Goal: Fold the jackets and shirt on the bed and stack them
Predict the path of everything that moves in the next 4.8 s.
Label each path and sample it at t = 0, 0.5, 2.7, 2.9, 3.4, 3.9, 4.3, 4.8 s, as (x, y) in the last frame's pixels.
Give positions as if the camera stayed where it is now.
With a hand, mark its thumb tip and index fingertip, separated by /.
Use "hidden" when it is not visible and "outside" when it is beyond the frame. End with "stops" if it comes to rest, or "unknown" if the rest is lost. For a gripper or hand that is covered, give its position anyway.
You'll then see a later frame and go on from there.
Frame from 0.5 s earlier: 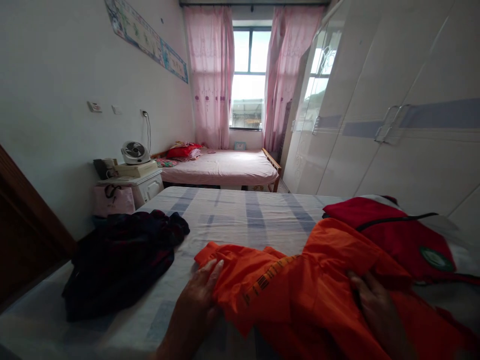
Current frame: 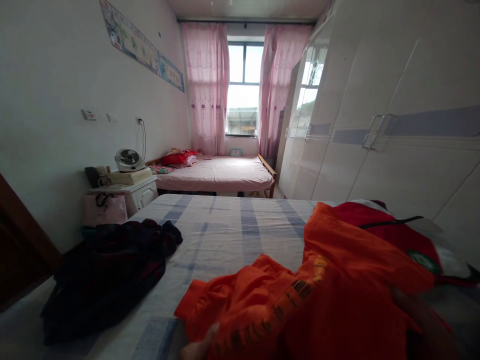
orange hooded jacket: (300, 274) (291, 245) (235, 234) (254, 243) (265, 253) (259, 279) (256, 260) (246, 154)

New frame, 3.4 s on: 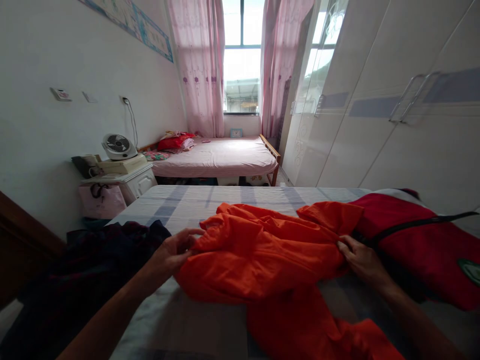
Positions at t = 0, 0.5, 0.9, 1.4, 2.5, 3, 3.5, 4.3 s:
orange hooded jacket: (270, 260) (263, 281) (259, 273) (245, 137) (253, 238) (251, 255) (250, 257) (253, 255)
left hand: (203, 250)/(206, 236) (177, 247)/(182, 250) (204, 242)/(204, 237) (158, 73)/(177, 97) unknown
right hand: (338, 241)/(335, 245) (339, 243)/(336, 245) (339, 229)/(335, 228) (342, 70)/(336, 78) (336, 243)/(329, 246) (317, 229)/(306, 218) (310, 235)/(304, 227) (316, 259)/(311, 250)

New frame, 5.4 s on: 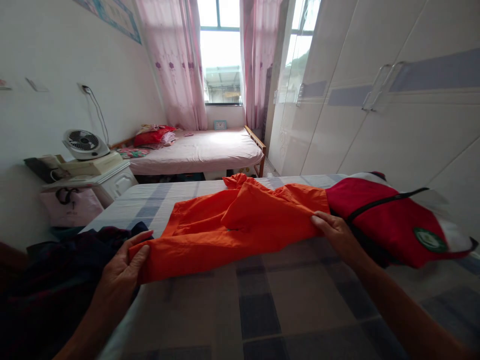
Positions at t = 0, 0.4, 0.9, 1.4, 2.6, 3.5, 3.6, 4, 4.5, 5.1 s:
orange hooded jacket: (244, 225) (244, 245) (246, 246) (249, 246) (249, 244) (244, 248) (246, 245) (244, 255) (246, 246) (239, 252)
left hand: (149, 244)/(152, 236) (152, 268)/(153, 252) (164, 286)/(175, 266) (197, 250)/(200, 243) (190, 300)/(187, 270) (220, 279)/(225, 251) (219, 278)/(221, 251) (188, 214)/(195, 206) (193, 204)/(191, 201) (176, 244)/(184, 248)
right hand: (311, 219)/(306, 227) (313, 264)/(309, 255) (304, 277)/(298, 273) (293, 260)/(290, 262) (295, 262)/(291, 264) (269, 284)/(258, 255) (268, 292)/(259, 261) (268, 196)/(266, 187) (264, 189)/(265, 193) (282, 228)/(279, 230)

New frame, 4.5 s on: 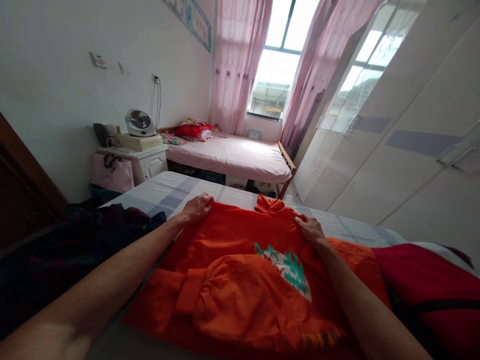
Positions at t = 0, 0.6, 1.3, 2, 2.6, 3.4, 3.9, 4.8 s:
orange hooded jacket: (259, 280) (255, 291) (267, 300) (266, 296) (272, 296) (277, 304) (273, 301) (279, 311)
left hand: (216, 210)/(214, 205) (191, 251)/(196, 259) (223, 257)/(230, 242) (290, 250)/(276, 237) (271, 250)/(274, 240) (283, 258)/(272, 252) (243, 310)/(239, 269) outside/(288, 353)
right hand: (294, 218)/(294, 224) (315, 281)/(308, 280) (422, 283)/(422, 282) (316, 290)/(307, 273) (319, 283)/(311, 281) (320, 283)/(312, 283) (324, 287)/(312, 280) (320, 298)/(318, 296)

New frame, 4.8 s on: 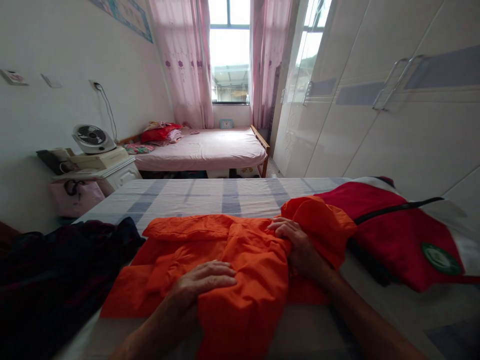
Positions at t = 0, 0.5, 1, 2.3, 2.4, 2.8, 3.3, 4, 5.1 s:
orange hooded jacket: (236, 262) (231, 259) (238, 256) (232, 259) (235, 259) (229, 259) (230, 259) (223, 260) (232, 256)
left hand: (221, 295)/(238, 286) (200, 236)/(208, 239) (187, 241)/(202, 225) (193, 224)/(192, 219) (198, 230)/(199, 220) (180, 235)/(187, 225) (211, 255)/(214, 236) (210, 255)/(214, 236) (240, 291)/(240, 255)
right hand: (276, 244)/(273, 243) (275, 244)/(275, 239) (292, 222)/(278, 212) (283, 224)/(272, 217) (280, 222)/(275, 222) (281, 218)/(274, 212) (292, 217)/(291, 202) (281, 241)/(265, 237) (306, 237)/(298, 240)

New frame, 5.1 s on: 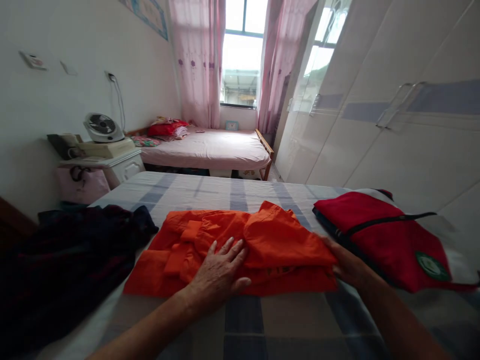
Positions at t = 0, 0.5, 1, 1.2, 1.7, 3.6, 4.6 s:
orange hooded jacket: (240, 250) (258, 242) (208, 268) (210, 262) (216, 265) (358, 200) (358, 200)
left hand: (249, 281)/(249, 249) (269, 292)/(274, 263) unknown

